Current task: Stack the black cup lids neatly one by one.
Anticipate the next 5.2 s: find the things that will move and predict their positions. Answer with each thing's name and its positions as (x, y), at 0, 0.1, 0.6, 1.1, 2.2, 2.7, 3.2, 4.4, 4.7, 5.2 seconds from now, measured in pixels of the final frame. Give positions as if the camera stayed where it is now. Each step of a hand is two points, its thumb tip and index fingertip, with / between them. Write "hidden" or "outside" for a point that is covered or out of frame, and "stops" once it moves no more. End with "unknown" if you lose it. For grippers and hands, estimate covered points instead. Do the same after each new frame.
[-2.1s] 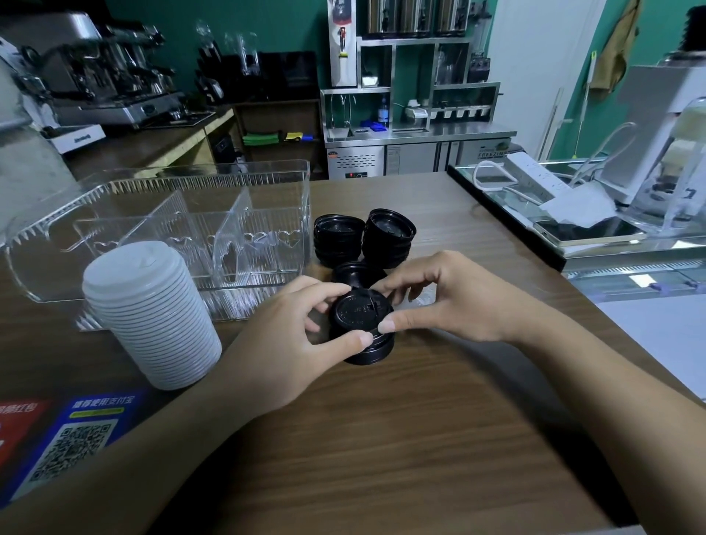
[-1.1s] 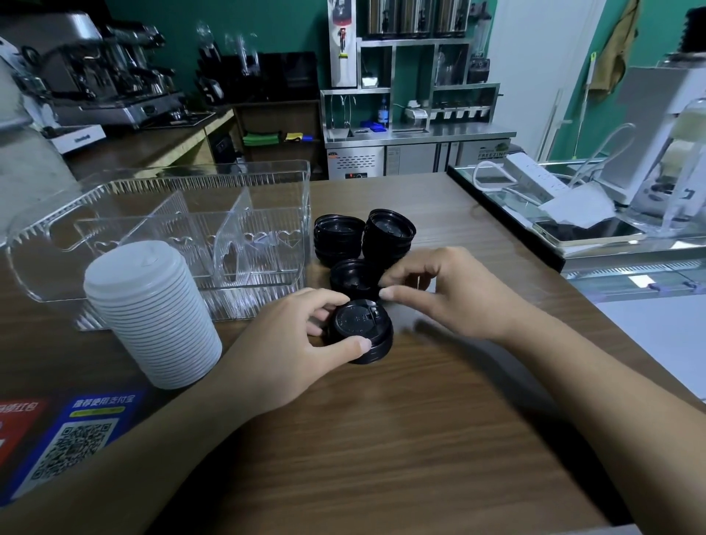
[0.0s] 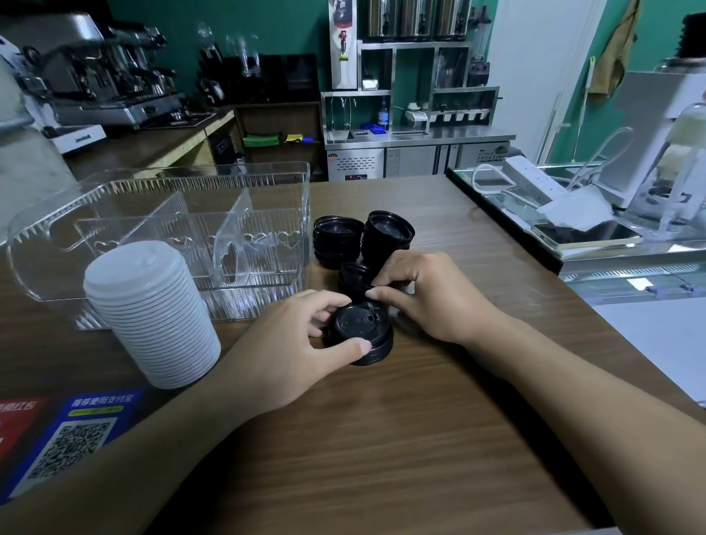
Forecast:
black cup lid: (360, 279) (361, 280) (360, 260) (347, 270) (359, 308) (361, 320) stops
black cup lid: hidden hidden hidden hidden (361, 278) (361, 278) (361, 278) (364, 274) (369, 273) (350, 266)
left hand: (365, 341)/(358, 302) (366, 341)/(357, 299) (364, 324)/(340, 266) (355, 312)/(333, 242) (358, 332)/(358, 287) (362, 337)/(361, 294) (362, 338)/(359, 297) (362, 336)/(356, 291) (368, 329)/(354, 283) (352, 308)/(329, 236)
right hand: (370, 293)/(377, 296) (372, 289)/(378, 294) (387, 263)/(384, 273) (379, 286)/(377, 290) (384, 326)/(374, 293) (387, 332)/(381, 309) (388, 303)/(388, 303) (379, 293)/(380, 288) (383, 282)/(385, 281) (376, 282)/(371, 271)

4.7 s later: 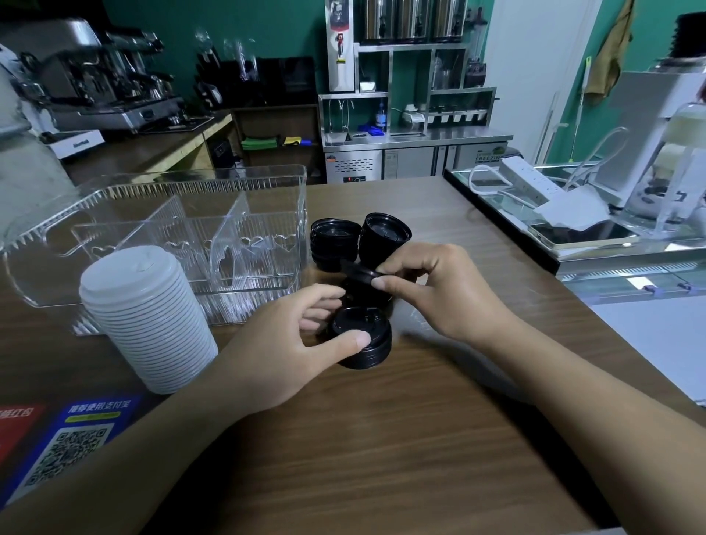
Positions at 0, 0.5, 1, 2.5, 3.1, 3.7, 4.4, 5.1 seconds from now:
black cup lid: (365, 276) (345, 269) (348, 286) (357, 321) stops
black cup lid: hidden hidden hidden (361, 287) (361, 286) (372, 261) (345, 260) (349, 285)
left hand: (364, 332)/(350, 286) (348, 311)/(325, 240) (345, 314)/(332, 256) (360, 345)/(353, 291) (360, 342)/(354, 295) (361, 341)/(353, 291) (352, 312)/(328, 240) (345, 319)/(337, 260)
right hand: (380, 284)/(382, 283) (372, 285)/(367, 273) (374, 305)/(365, 260) (381, 311)/(384, 306) (383, 310)/(373, 310) (389, 271)/(391, 275) (374, 288)/(361, 255) (374, 306)/(364, 258)

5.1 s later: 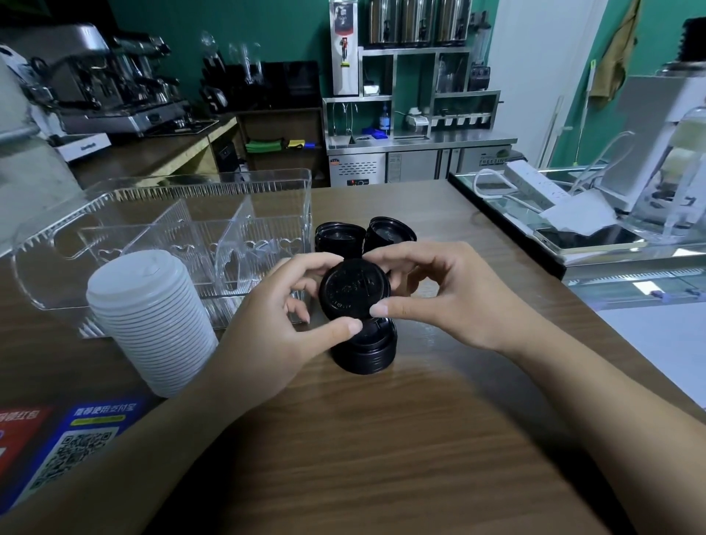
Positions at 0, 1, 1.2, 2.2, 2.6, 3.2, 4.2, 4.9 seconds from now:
black cup lid: (354, 290) (363, 321) (361, 324) (359, 311) (359, 311) (359, 311) (359, 311) hidden
black cup lid: (393, 231) (393, 231) (393, 231) (393, 231) (389, 232) (398, 232) (357, 267) (357, 288)
left hand: (350, 324)/(343, 265) (369, 341)/(357, 294) (366, 349)/(350, 297) (361, 328)/(342, 264) (361, 330)/(341, 269) (367, 336)/(352, 284) (355, 317)/(324, 231) (353, 316)/(338, 257)
right hand: (380, 311)/(370, 263) (390, 333)/(382, 310) (388, 335)/(380, 309) (391, 267)/(395, 263) (395, 256)/(397, 244) (397, 261)/(406, 254) (393, 246)/(387, 271) (389, 304)/(379, 262)

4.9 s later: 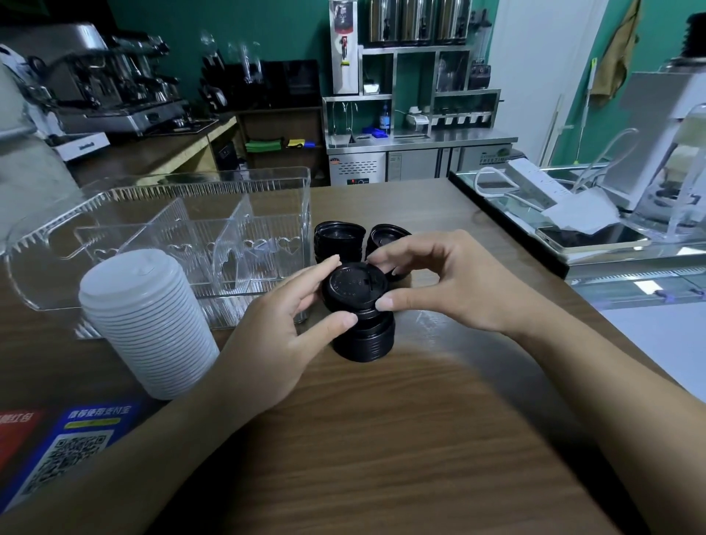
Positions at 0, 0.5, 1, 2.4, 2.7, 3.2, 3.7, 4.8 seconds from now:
black cup lid: (356, 288) (359, 300) (361, 311) (368, 315) (368, 315) (368, 315) (368, 315) hidden
black cup lid: (389, 237) (389, 237) (389, 237) (391, 242) (391, 243) (392, 235) (354, 261) (366, 300)
left hand: (352, 317)/(337, 256) (357, 333)/(347, 272) (361, 347)/(350, 296) (362, 338)/(352, 287) (364, 339)/(353, 288) (371, 346)/(353, 278) (352, 316)/(327, 234) (365, 330)/(353, 274)
right hand: (389, 305)/(379, 261) (388, 309)/(367, 282) (389, 318)/(366, 291) (393, 266)/(390, 261) (389, 270)/(393, 265) (399, 248)/(405, 255) (385, 268)/(384, 276) (383, 320)/(372, 283)

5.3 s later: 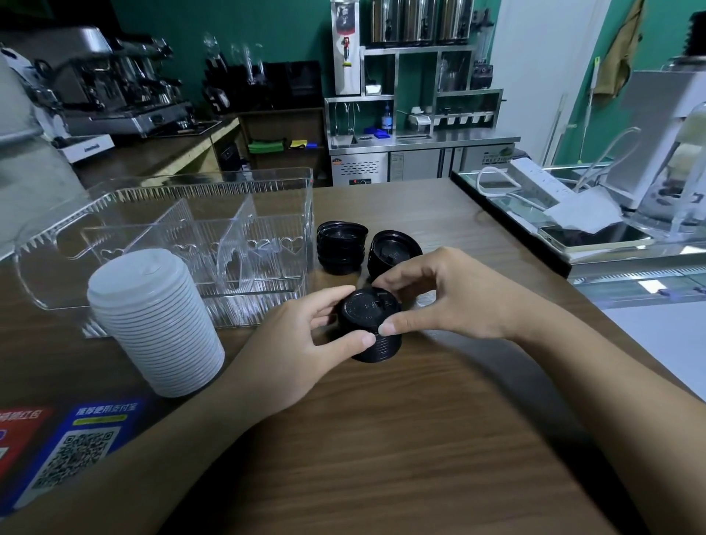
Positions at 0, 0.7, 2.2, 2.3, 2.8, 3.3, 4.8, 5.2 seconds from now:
black cup lid: (395, 247) (394, 248) (376, 245) (361, 257) (352, 273) (371, 300) (369, 307) (369, 307)
left hand: (371, 336)/(356, 283) (367, 336)/(357, 286) (360, 315)/(327, 234) (359, 314)/(321, 228) (354, 316)/(334, 253) (371, 331)/(357, 274) (370, 336)/(352, 277) (367, 337)/(350, 281)
right hand: (391, 327)/(377, 292) (395, 277)/(398, 254) (402, 243)/(400, 257) (394, 257)/(388, 268) (379, 289)/(371, 234) (395, 321)/(383, 283) (396, 280)/(396, 265) (393, 283)/(391, 276)

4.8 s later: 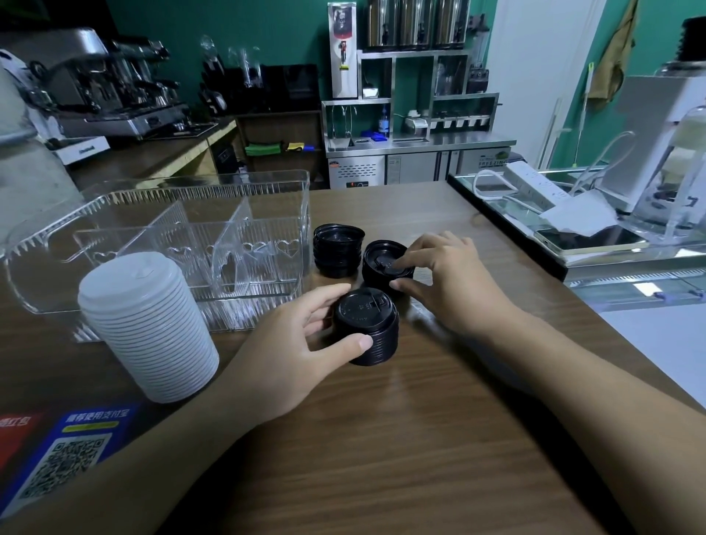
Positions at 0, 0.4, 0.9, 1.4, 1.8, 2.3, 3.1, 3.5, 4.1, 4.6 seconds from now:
black cup lid: (387, 258) (385, 257) (386, 258) (364, 263) (354, 275) (362, 293) (365, 307) stops
left hand: (366, 340)/(349, 280) (363, 341)/(346, 285) (363, 341)/(348, 282) (355, 319)/(332, 248) (355, 321)/(328, 246) (352, 322)/(342, 266) (354, 326)/(348, 281) (355, 326)/(351, 281) (366, 334)/(354, 278) (366, 335)/(354, 278)
right hand: (392, 284)/(393, 268) (390, 286)/(388, 280) (394, 266)/(402, 264) (390, 265)/(390, 266) (369, 297)/(366, 229) (383, 309)/(372, 268) (382, 320)/(379, 296) (387, 286)/(392, 287) (387, 289)/(388, 285) (386, 279)/(393, 277)

